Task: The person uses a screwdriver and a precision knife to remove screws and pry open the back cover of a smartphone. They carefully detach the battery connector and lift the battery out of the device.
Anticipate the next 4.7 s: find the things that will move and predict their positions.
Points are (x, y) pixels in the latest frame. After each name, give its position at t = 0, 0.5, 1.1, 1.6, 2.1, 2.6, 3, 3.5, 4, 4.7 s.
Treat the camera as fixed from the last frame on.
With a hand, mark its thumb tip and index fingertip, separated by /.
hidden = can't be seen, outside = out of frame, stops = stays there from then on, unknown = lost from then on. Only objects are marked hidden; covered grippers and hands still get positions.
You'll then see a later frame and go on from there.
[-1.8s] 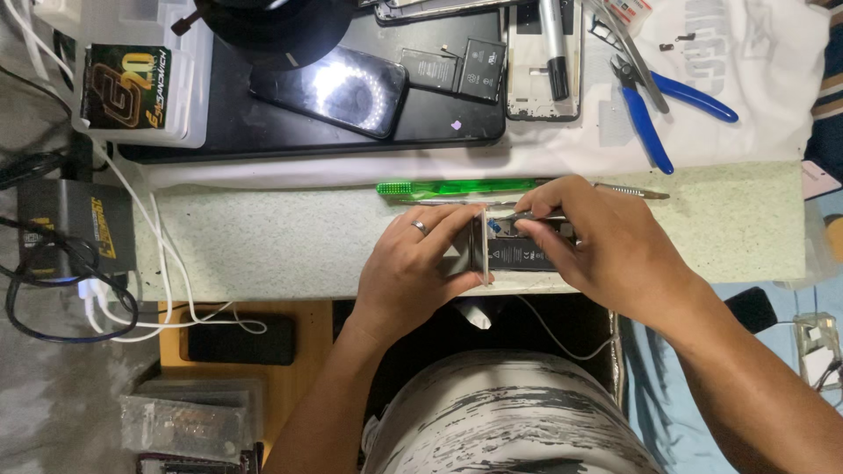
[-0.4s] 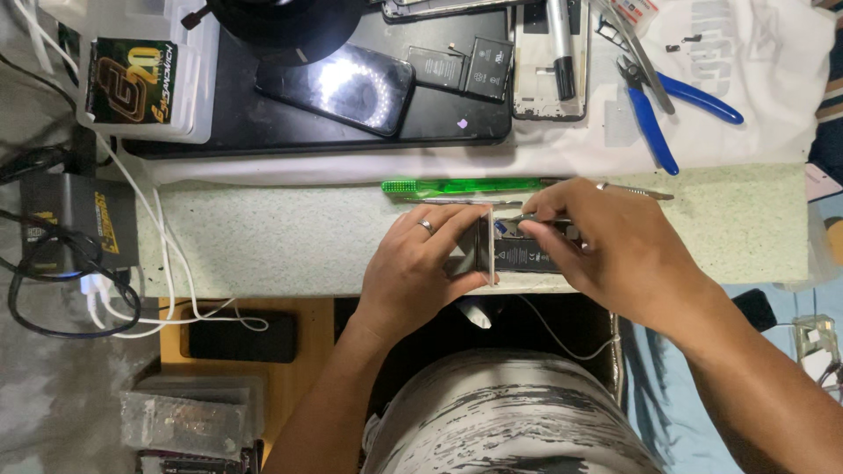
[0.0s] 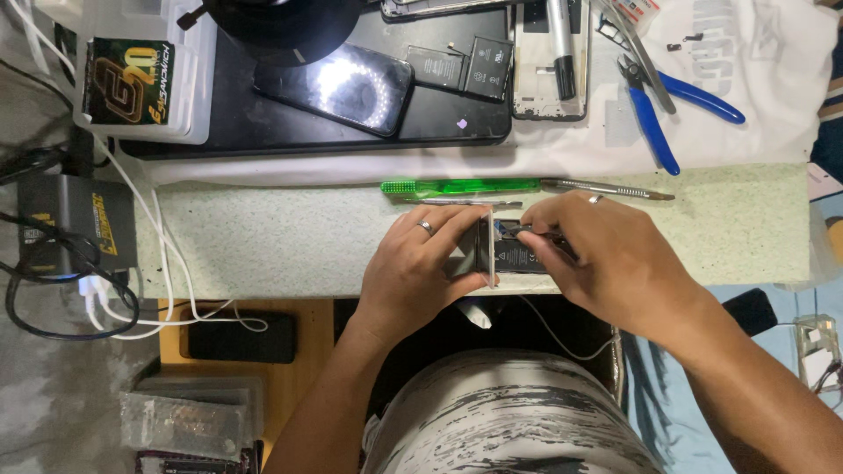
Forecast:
red-capped precision screwdriver: (543, 234) (526, 232) (522, 246) (520, 237) (520, 233) (512, 237) (529, 232) (506, 242) (668, 136) (638, 402)
opened smartphone with raised screen: (523, 248) (519, 247) (516, 247) (513, 247) (513, 248) (501, 250) (517, 249) (500, 250) (530, 249) (529, 250)
right hand: (524, 244)/(539, 224) (521, 247)/(522, 227) (520, 249)/(502, 229) (501, 239)/(505, 222) (502, 233)/(505, 228) (503, 239)/(506, 232) (513, 236)/(509, 222) (502, 261)/(507, 236) (634, 152)/(642, 145) (588, 404)/(576, 408)

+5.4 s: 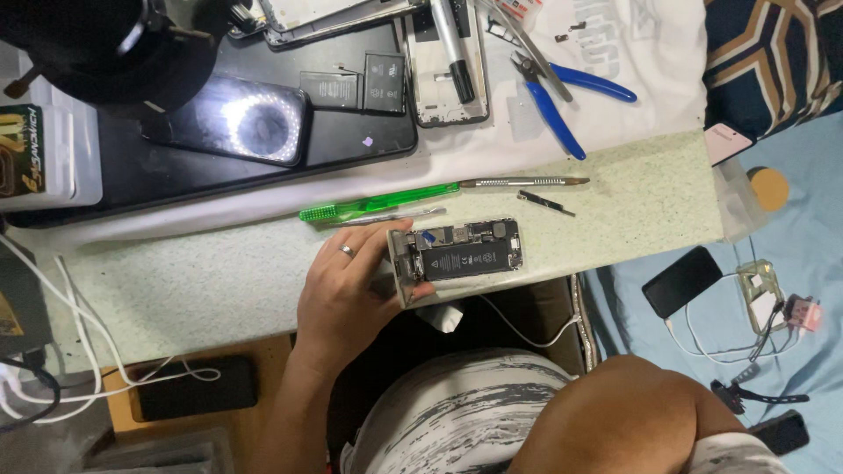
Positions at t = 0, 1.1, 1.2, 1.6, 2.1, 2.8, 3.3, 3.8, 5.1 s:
red-capped precision screwdriver: hidden (609, 144) (583, 115) (496, 67) (491, 18) hidden hidden hidden outside
silver precision knife: (524, 182) (524, 182) (524, 182) (524, 182) (524, 182) (524, 182) (509, 176) (554, 203) (481, 305)
right hand: (533, 464)/(513, 462) (609, 145)/(615, 131) (586, 123)/(586, 114) (522, 85)/(503, 70) (505, 36)/(501, 22) (608, 57)/(606, 53) (555, 203)/(534, 176) (567, 215)/(562, 192) (469, 296)/(465, 276)

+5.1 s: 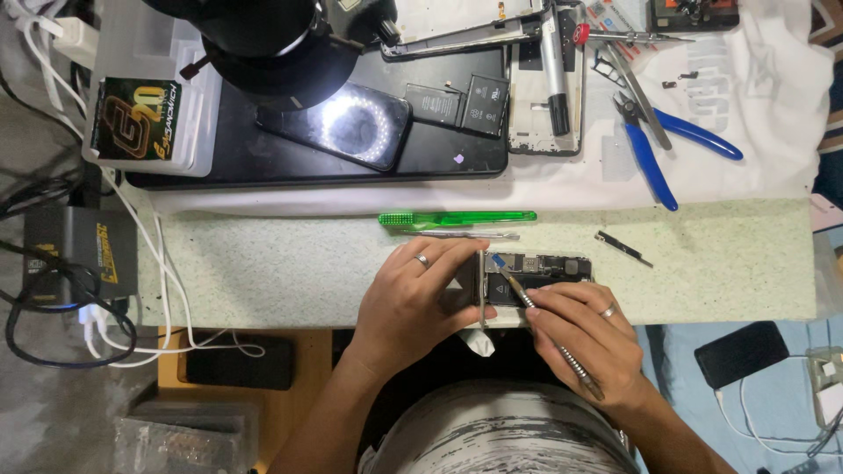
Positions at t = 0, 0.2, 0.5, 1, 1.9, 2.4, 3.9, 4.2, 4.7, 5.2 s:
silver precision knife: (553, 337) (555, 337) (554, 333) (554, 333) (548, 336) (554, 333) (540, 331) stops
right hand: (532, 325)/(533, 304) (533, 325)/(534, 305) (533, 322)/(532, 303) (533, 320)/(533, 301) (532, 316)/(531, 299) (535, 311)/(536, 295) (527, 315)/(528, 300) (527, 314)/(528, 299) (527, 307)/(529, 290) (523, 308)/(525, 289)

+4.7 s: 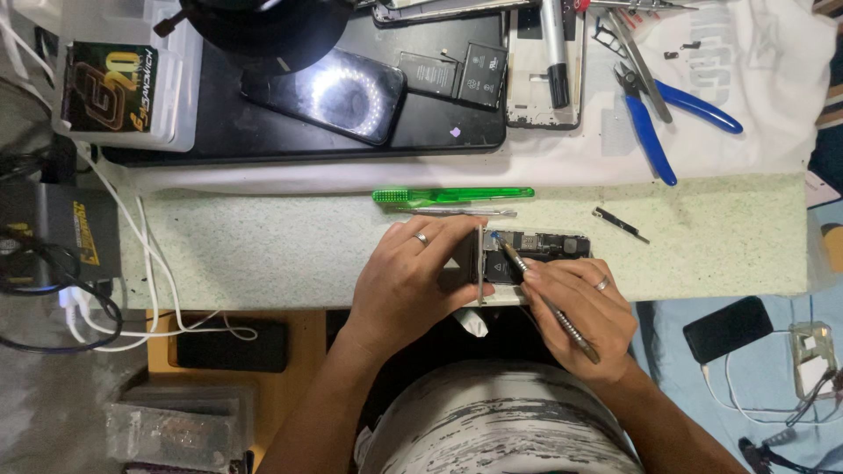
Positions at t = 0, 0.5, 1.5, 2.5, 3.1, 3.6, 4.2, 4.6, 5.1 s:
silver precision knife: (551, 304) (548, 306) (548, 309) (556, 300) (694, 315) (715, 262) (673, 207) stops
small thin black tool: (620, 224) (620, 224) (620, 224) (620, 224) (620, 224) (620, 224) (620, 224) (621, 232) (619, 75)
small piece of blue tape: (497, 236) (497, 236) (497, 236) (507, 237) (627, 215) (734, 196) (725, 188) stops
right hand: (529, 286)/(533, 269) (525, 287)/(528, 268) (525, 290)/(527, 272) (541, 278)/(540, 265) (669, 284)/(678, 279) (710, 270)/(700, 233) (665, 230)/(676, 213) (636, 244)/(643, 232) (621, 97)/(626, 93)

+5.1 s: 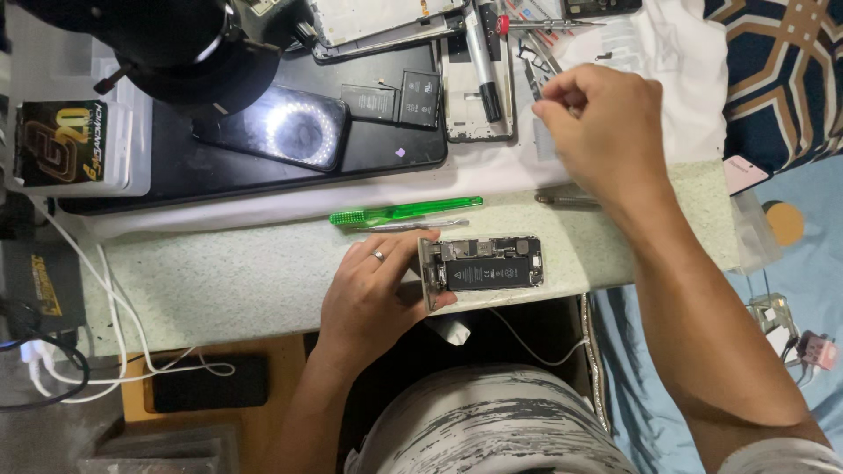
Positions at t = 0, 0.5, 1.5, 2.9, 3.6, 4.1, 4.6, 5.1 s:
red-capped precision screwdriver: (544, 24) (540, 26) (494, 223) (473, 231) (476, 230) (628, 192) (674, 101) (661, 99)
right hand: (541, 105)/(545, 101) (547, 43)/(538, 31) (476, 246)/(473, 210) (457, 248)/(455, 219) (463, 250)/(455, 217) (595, 187)/(614, 188) (678, 102)/(686, 91) (665, 103)/(643, 77)

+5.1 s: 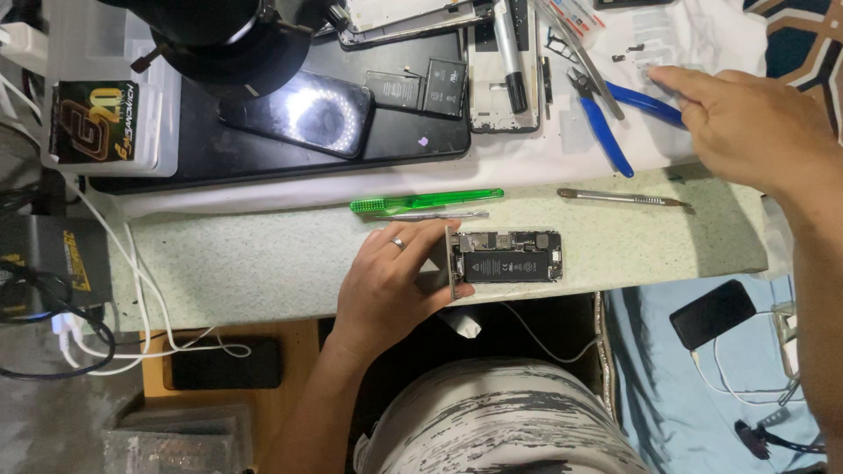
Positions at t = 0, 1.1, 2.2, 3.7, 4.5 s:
red-capped precision screwdriver: (688, 100) (503, 248) (509, 244) (682, 87) (488, 232)
opened smartphone with raised screen: (503, 257) (490, 258) (494, 257) (504, 254) (472, 256)
right hand: (693, 103)/(670, 76) (503, 259)/(501, 242) (509, 255)/(509, 239) (699, 94)/(673, 69) (474, 253)/(474, 233)

